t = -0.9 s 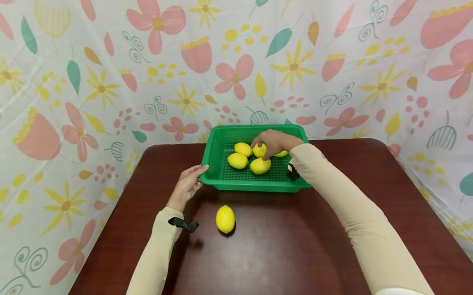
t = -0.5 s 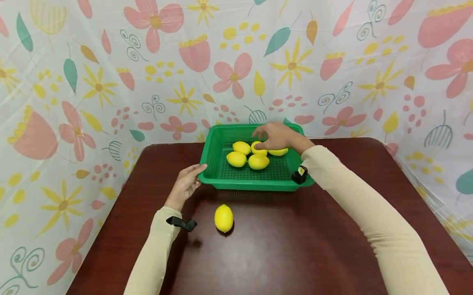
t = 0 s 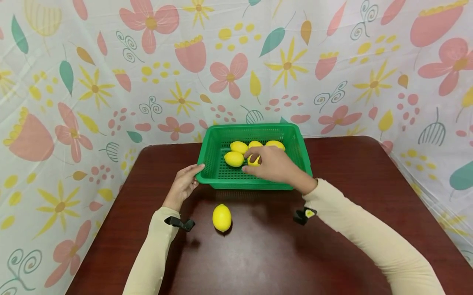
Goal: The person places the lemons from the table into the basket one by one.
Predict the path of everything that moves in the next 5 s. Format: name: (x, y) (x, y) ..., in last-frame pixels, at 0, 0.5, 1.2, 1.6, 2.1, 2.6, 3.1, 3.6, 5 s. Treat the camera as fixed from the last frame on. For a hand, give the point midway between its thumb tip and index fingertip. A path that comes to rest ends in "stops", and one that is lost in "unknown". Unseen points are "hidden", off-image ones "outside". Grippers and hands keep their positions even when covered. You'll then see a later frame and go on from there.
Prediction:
yellow lemon: (222, 218) (222, 218) (222, 216) (221, 216) (221, 217) (226, 216) (247, 191) (266, 163) (276, 157)
right hand: (250, 165) (238, 211) (226, 215) (226, 218) (226, 218) (229, 217) (249, 193) (269, 162) (279, 157)

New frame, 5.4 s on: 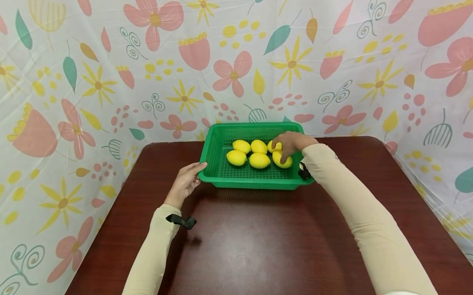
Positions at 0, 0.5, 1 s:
right hand: (283, 155) (286, 140) (310, 150)

